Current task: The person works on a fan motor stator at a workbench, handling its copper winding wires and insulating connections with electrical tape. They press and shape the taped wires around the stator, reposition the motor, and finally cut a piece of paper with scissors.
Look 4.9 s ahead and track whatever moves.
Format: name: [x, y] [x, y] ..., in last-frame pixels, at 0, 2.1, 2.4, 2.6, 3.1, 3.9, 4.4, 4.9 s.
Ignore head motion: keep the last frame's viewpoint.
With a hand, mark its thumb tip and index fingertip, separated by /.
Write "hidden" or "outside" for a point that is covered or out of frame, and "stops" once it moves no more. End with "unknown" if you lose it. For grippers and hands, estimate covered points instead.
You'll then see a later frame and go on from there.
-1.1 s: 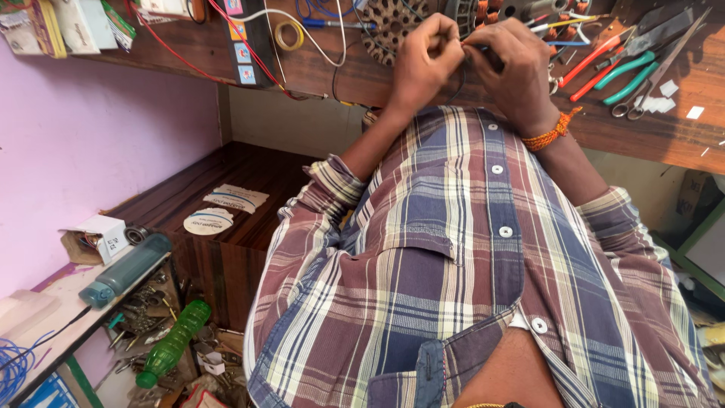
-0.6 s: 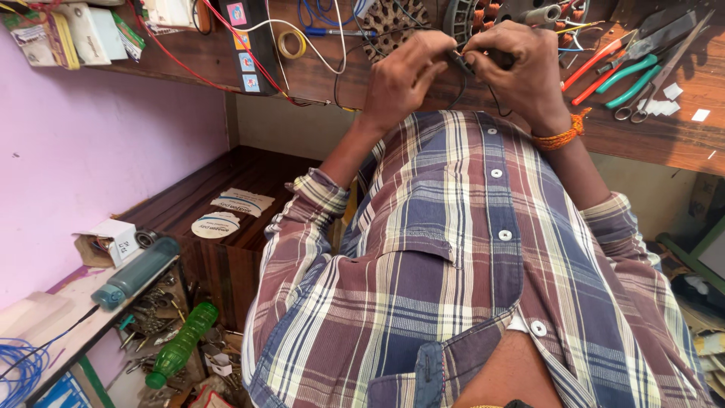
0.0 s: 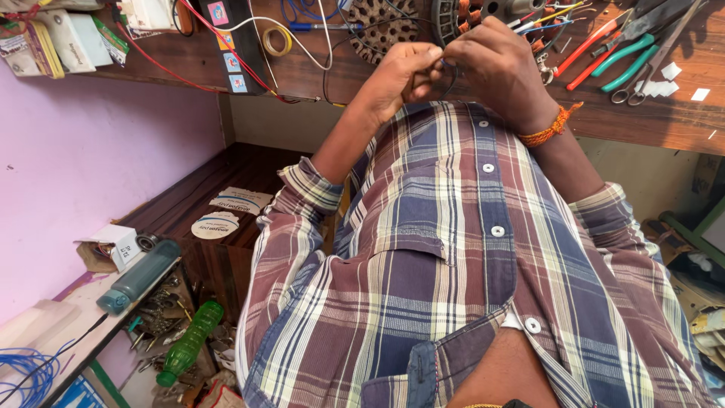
yellow-handled soldering tool with red cable: hidden hidden hidden [476, 84] [607, 81] hidden hidden hidden
thin black wire: [446, 59] [398, 120] [430, 122] [453, 118] [505, 108] hidden hidden hidden
right hand: [458, 65]/[452, 57] [439, 116]/[430, 88] [464, 143]/[450, 117] [505, 150]/[470, 108] [614, 82]/[607, 57] outside unknown

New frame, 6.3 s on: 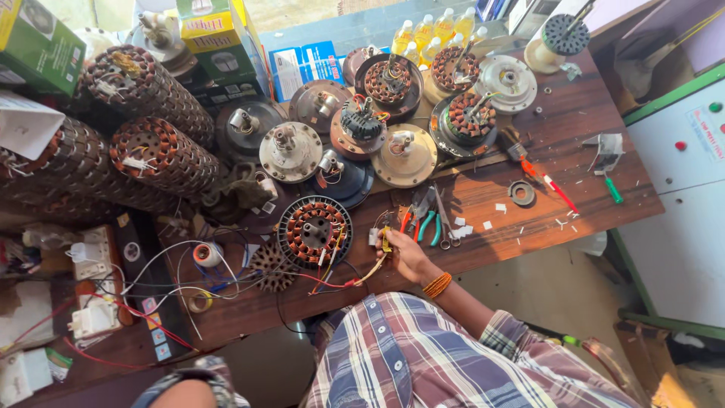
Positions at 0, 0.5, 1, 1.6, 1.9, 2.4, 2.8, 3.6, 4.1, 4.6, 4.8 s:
yellow-handled soldering tool with red cable: [385, 240] [392, 246] [405, 217] [387, 209] [387, 210] [370, 205] [380, 226] [376, 233] stops
thin black wire: [340, 288] [340, 288] [340, 288] [359, 282] [361, 283] [360, 281] [361, 283] stops
right hand: [384, 225]/[375, 230] [391, 225]/[380, 227] [409, 205]/[399, 206] [387, 201]/[379, 197] [371, 205]/[365, 201] [350, 212]/[353, 209] [373, 205]/[364, 202] [372, 218]/[366, 222] [368, 220]/[362, 225] stops

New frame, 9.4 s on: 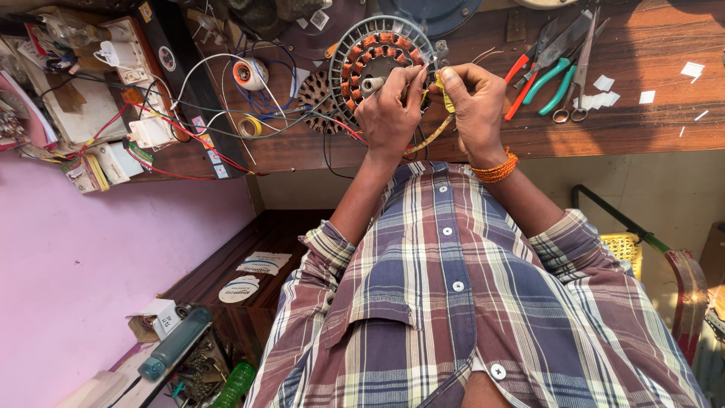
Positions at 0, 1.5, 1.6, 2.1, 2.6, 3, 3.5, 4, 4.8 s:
yellow-handled soldering tool with red cable: [446, 95] [446, 96] [446, 95] [448, 95] [452, 79] [452, 68] [446, 65] [443, 63] [449, 67]
right hand: [445, 70]/[437, 75] [445, 71]/[438, 77] [445, 72]/[438, 77] [451, 69]/[443, 73] [466, 49]/[455, 50] [465, 33]/[453, 34] [455, 34]/[444, 35] [453, 30]/[442, 31] [458, 36]/[449, 36]

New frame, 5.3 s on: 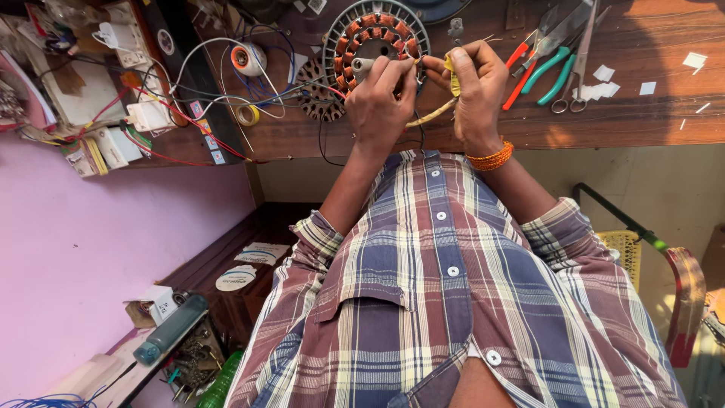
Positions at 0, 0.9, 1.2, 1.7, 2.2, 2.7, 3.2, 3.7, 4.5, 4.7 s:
yellow-handled soldering tool with red cable: [453, 78] [444, 94] stops
right hand: [459, 49]/[451, 59] [440, 70]/[432, 75] stops

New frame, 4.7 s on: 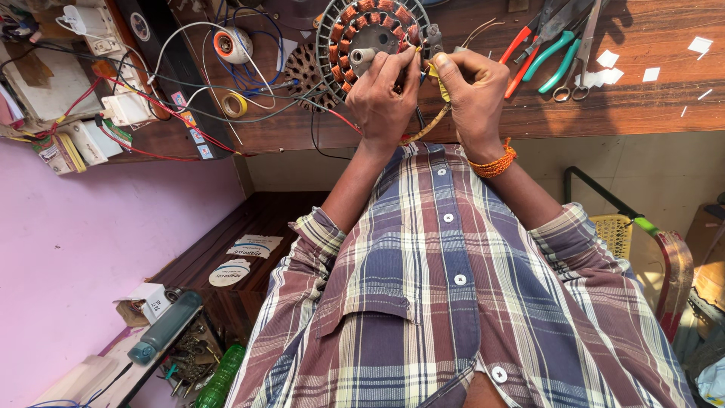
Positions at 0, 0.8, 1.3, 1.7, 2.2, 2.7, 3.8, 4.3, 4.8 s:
yellow-handled soldering tool with red cable: [441, 83] [446, 81] [445, 74] [434, 71] [443, 80] [432, 82] [428, 93] stops
thin black wire: [420, 118] [420, 120] [420, 120] [415, 123] [414, 113] [408, 120] [400, 129] stops
left hand: [417, 56]/[412, 52] [421, 55]/[415, 49] [418, 73]/[407, 64] [412, 71]/[409, 52] [418, 68]/[411, 53] [404, 63]/[398, 60] [409, 67]/[405, 57] stops
right hand: [439, 57]/[434, 66] [447, 54]/[438, 60] [448, 48]/[436, 52] [441, 44]/[429, 48] [452, 57]/[444, 56] [439, 66]/[429, 72] [433, 72]/[425, 73] stops

